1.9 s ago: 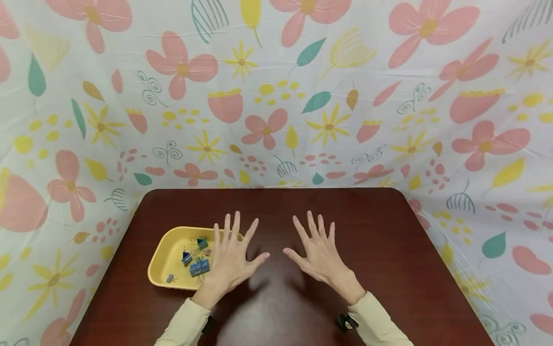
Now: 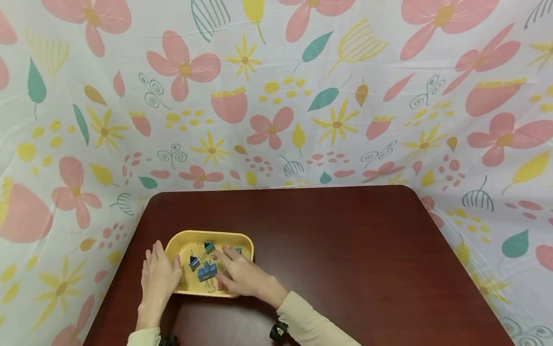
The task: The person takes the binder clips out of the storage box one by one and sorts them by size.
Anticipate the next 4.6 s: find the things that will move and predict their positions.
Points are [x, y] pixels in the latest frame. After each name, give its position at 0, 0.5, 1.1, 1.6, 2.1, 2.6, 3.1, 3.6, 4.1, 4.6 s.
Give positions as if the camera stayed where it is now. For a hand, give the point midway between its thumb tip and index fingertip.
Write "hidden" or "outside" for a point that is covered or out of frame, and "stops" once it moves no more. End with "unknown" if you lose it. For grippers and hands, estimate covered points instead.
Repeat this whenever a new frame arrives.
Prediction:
large pink binder clip: hidden hidden hidden [232, 261] [245, 241] [270, 233] [279, 237] [277, 239] stops
right hand: [225, 262] [232, 259] [241, 253] [240, 248] [257, 226] [282, 217] [288, 222] [287, 224] [284, 217] [273, 214]

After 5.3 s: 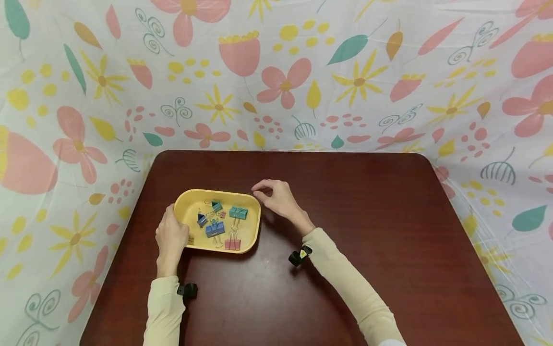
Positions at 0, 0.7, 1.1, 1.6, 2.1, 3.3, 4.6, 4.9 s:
large teal binder clip: [239, 213] [237, 212] [235, 217] [230, 216] [232, 214] [277, 200] [314, 204] [314, 204]
right hand: [262, 191] [241, 214] [242, 210] [240, 213] [244, 212] [285, 183] [323, 189] [324, 187]

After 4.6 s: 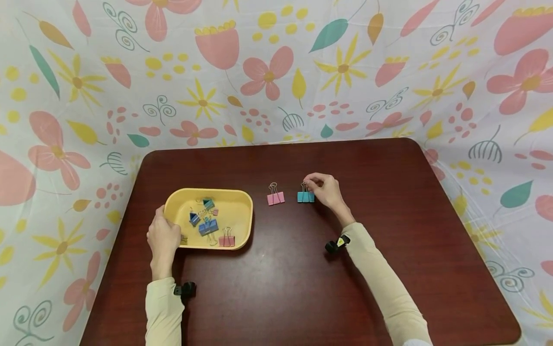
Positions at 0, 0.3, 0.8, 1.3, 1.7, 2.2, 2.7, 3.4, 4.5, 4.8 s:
right hand: [314, 181] [315, 178] [308, 166] [275, 162] [233, 179] [209, 205] [210, 227] [211, 235] [220, 218] [222, 215]

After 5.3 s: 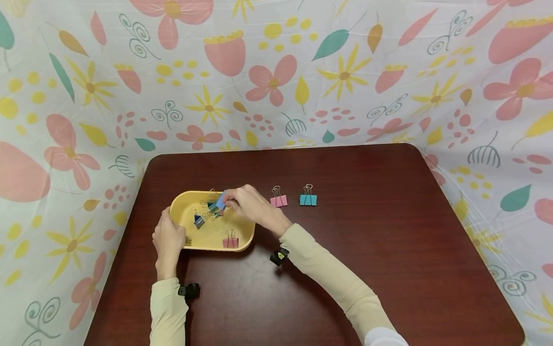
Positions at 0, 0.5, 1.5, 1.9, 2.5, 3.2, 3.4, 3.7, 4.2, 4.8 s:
large blue binder clip: [221, 203] [247, 185] [302, 187] [317, 187] [337, 195] [338, 199] stops
right hand: [234, 203] [257, 180] [310, 171] [327, 171] [346, 180] [347, 180] [343, 173] [323, 168] [285, 175] [243, 203]

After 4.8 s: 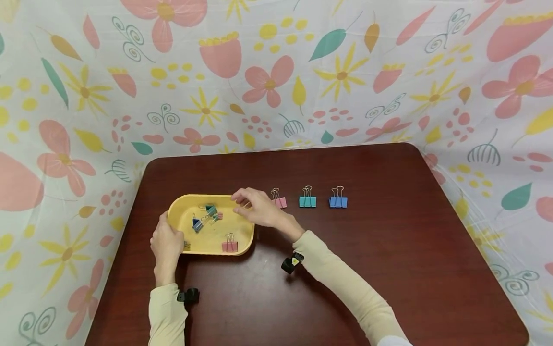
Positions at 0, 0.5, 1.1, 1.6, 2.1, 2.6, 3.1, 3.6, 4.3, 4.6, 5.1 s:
medium pink binder clip: [230, 246] [230, 246] [231, 247] [229, 239] [240, 221] [262, 209] [277, 227] [279, 233] stops
right hand: [242, 206] [232, 237] [235, 239] [234, 227] [247, 207] [270, 196] [282, 213] [285, 222] [278, 205] [264, 200] [240, 200]

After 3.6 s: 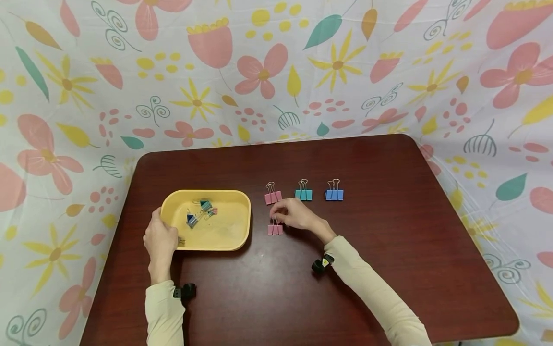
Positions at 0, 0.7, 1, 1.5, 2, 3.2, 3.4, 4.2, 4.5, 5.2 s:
medium blue binder clip: [192, 220] [192, 220] [192, 220] [192, 220] [192, 220] [192, 229] [206, 224] [226, 212] [237, 206] [271, 209]
right hand: [280, 217] [273, 200] [260, 196] [235, 196] [205, 215] [209, 223] [211, 215] [230, 197] [241, 192] [275, 195]

